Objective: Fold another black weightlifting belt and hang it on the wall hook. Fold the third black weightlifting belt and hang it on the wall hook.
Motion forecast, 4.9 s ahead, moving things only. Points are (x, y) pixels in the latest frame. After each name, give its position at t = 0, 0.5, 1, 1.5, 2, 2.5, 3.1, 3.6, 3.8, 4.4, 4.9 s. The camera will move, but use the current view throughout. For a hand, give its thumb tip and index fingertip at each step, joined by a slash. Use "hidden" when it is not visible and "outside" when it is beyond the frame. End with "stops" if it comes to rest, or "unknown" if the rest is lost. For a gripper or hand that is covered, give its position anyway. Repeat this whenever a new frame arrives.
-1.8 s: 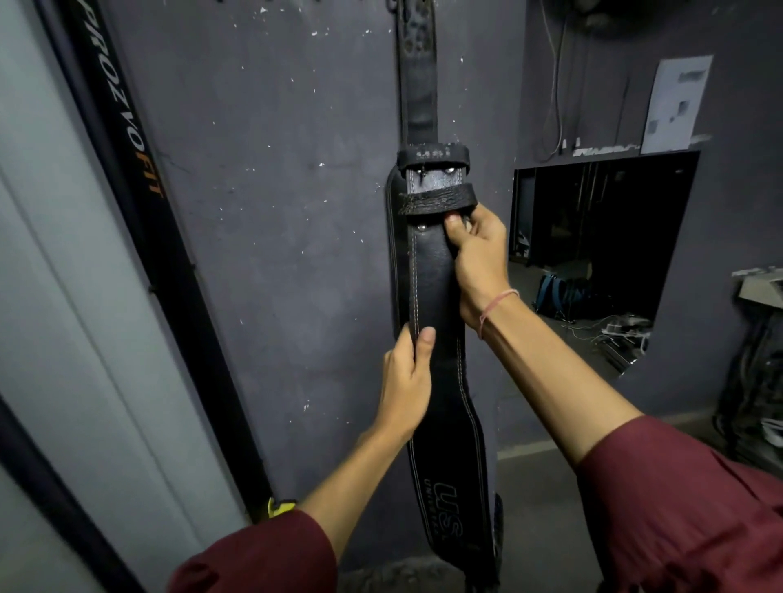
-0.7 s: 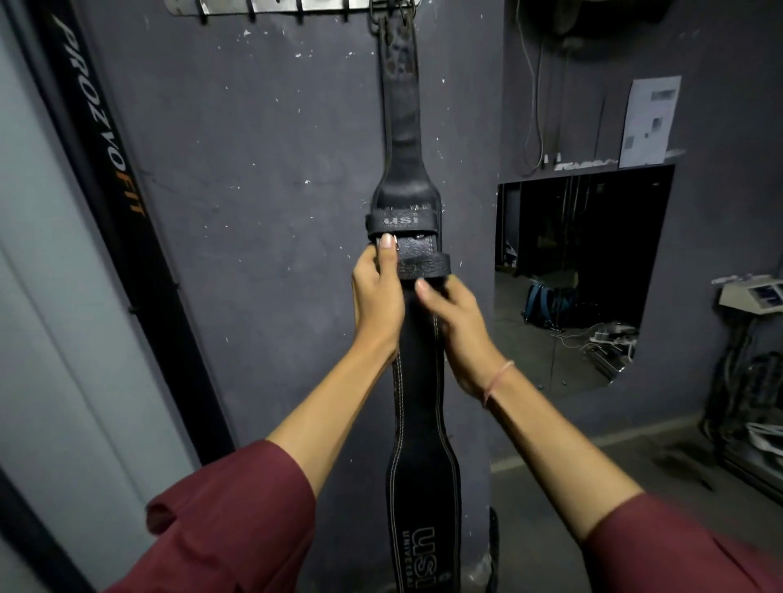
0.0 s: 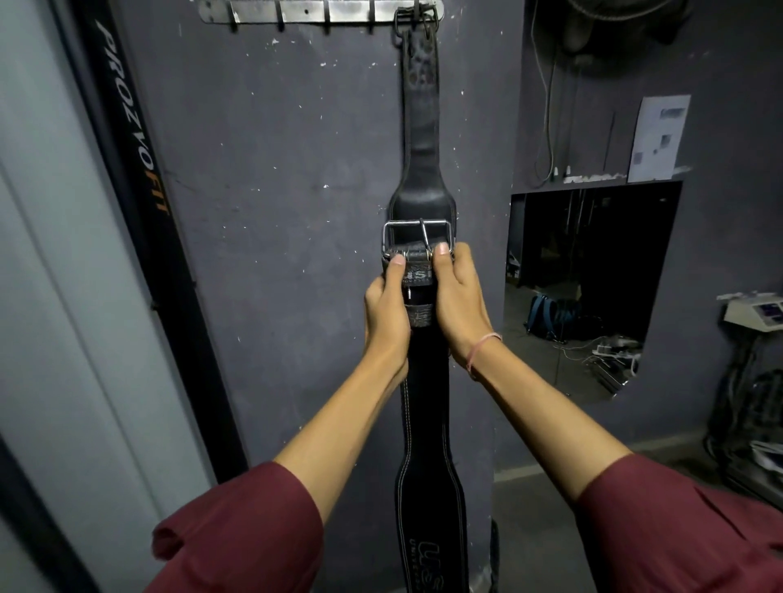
black USI leather weightlifting belt: (429, 477) (406, 470) (378, 426) (389, 301) (386, 223) (367, 225) (394, 263) stops
left hand: (402, 263)/(422, 267) (358, 240)/(369, 259) (330, 202)/(344, 219) (355, 116)/(369, 125) (345, 23)/(358, 42) (346, 26)/(359, 51) (352, 134)/(351, 131) (344, 323)/(356, 328) (351, 400)/(361, 406) (389, 579)/(394, 587) outside
right hand: (438, 246)/(430, 263) (399, 234)/(409, 222) (379, 202)/(375, 206) (402, 110)/(393, 128) (393, 13)/(395, 37) (392, 16)/(394, 29) (378, 145)/(391, 119) (375, 327)/(376, 317) (379, 409)/(377, 403) (432, 592)/(425, 590) outside

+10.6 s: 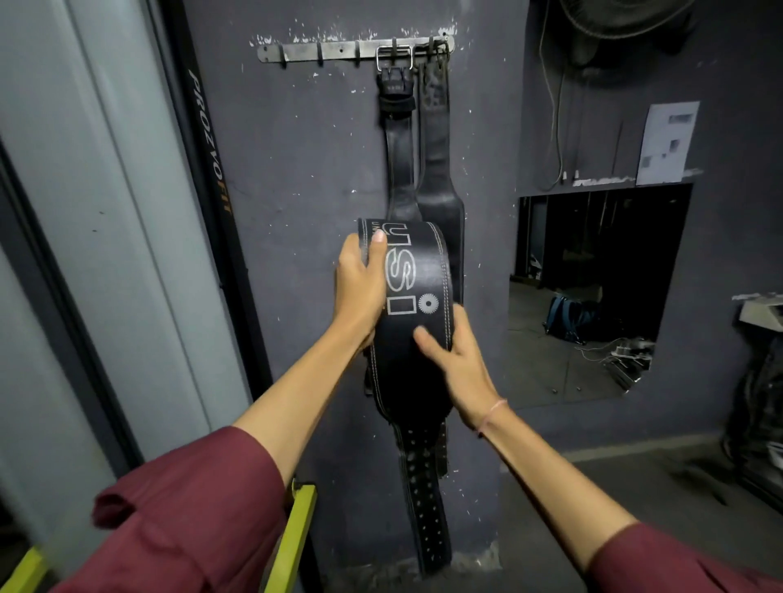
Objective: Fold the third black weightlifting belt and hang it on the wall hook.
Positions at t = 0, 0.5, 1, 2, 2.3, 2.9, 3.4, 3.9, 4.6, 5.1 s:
black USI leather weightlifting belt: (410, 306) (401, 289) (404, 301) (402, 335) (399, 346) (414, 362) (401, 389) (401, 400) (426, 433) (411, 447)
left hand: (379, 232)/(384, 249) (424, 350)/(399, 319) (395, 290)/(397, 294) (373, 289)/(380, 289) (372, 271)/(381, 283) (376, 260)/(382, 260) (377, 274)/(377, 302) (366, 278)/(376, 315) (393, 249)/(415, 268) (387, 260)/(404, 287)
right hand: (413, 331)/(425, 301) (407, 274)/(411, 257) (408, 281)/(412, 264) (392, 275)/(385, 274) (392, 325)/(398, 290) (405, 326)/(439, 336) (408, 301)/(405, 294) (394, 274)/(395, 277) (428, 233)/(427, 253) (417, 289)/(410, 296)

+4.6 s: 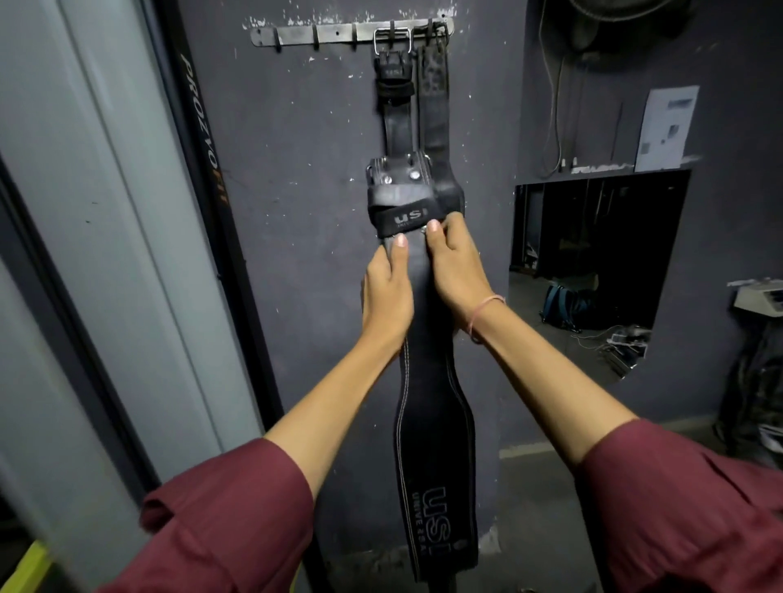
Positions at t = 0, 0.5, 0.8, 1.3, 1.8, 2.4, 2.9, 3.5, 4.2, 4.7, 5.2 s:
black USI leather weightlifting belt: (433, 422) (418, 436) (417, 432) (427, 436) (428, 452) (422, 442) (424, 466) (436, 443) (376, 298) (368, 208) (366, 202)
left hand: (398, 236)/(420, 256) (391, 248)/(408, 276) (402, 271)/(406, 287) (399, 240)/(405, 253) (385, 214)/(396, 240) (378, 231)/(385, 262) (401, 263)/(394, 255) (400, 250)/(409, 267) (348, 162)/(350, 180) (345, 53)/(348, 75) (338, 38)/(337, 59)
right hand: (433, 219)/(432, 241) (422, 277)/(415, 284) (418, 236)/(419, 260) (430, 261)/(434, 280) (422, 264)/(428, 253) (420, 355)/(416, 337) (440, 241)/(432, 261) (447, 244)/(437, 269) (382, 147)/(376, 176) (380, 55)/(375, 77) (378, 34)/(377, 39)

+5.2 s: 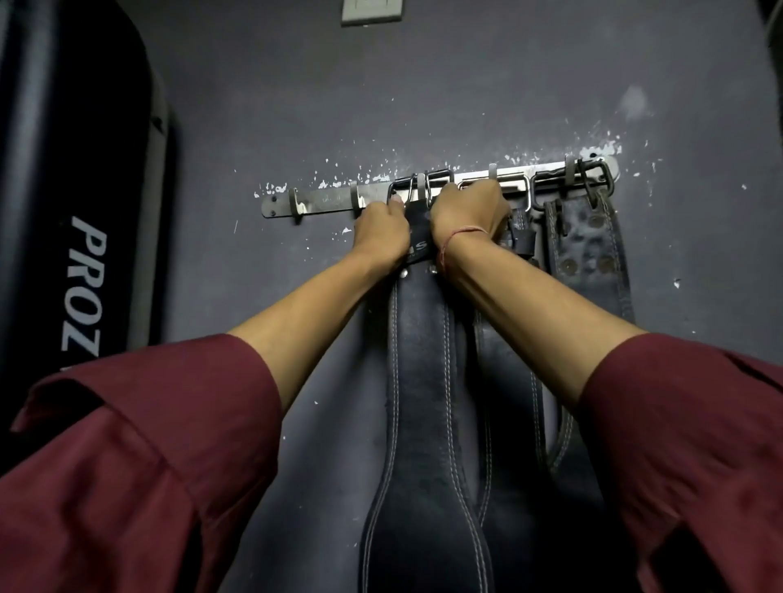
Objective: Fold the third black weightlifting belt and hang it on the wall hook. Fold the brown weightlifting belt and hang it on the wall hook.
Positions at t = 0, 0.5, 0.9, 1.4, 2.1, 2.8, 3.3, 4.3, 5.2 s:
black USI leather weightlifting belt: (423, 501) (413, 555) outside hidden hidden hidden hidden hidden hidden
left hand: (392, 194)/(392, 228) (396, 249)/(398, 269) (346, 439)/(363, 426) unknown
right hand: (464, 182)/(463, 194) (430, 259)/(449, 233) (406, 459)/(444, 407) unknown

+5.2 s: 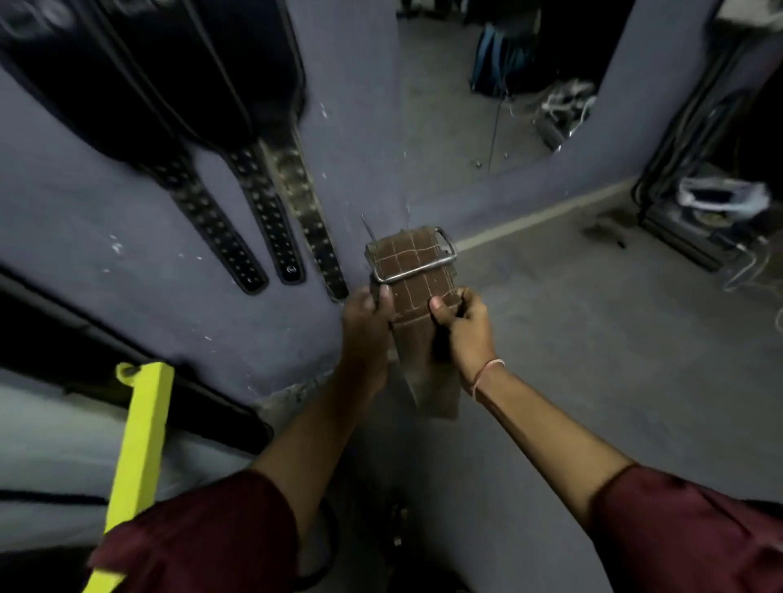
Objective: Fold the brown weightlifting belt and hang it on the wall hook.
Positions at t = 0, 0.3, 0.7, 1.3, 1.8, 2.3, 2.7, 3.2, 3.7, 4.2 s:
brown leather weightlifting belt: (425, 348) (390, 365) (102, 303) outside outside outside outside hidden outside outside
left hand: (385, 286)/(394, 293) (339, 214)/(336, 216) unknown
right hand: (430, 301)/(436, 300) (361, 193)/(373, 194) outside unknown

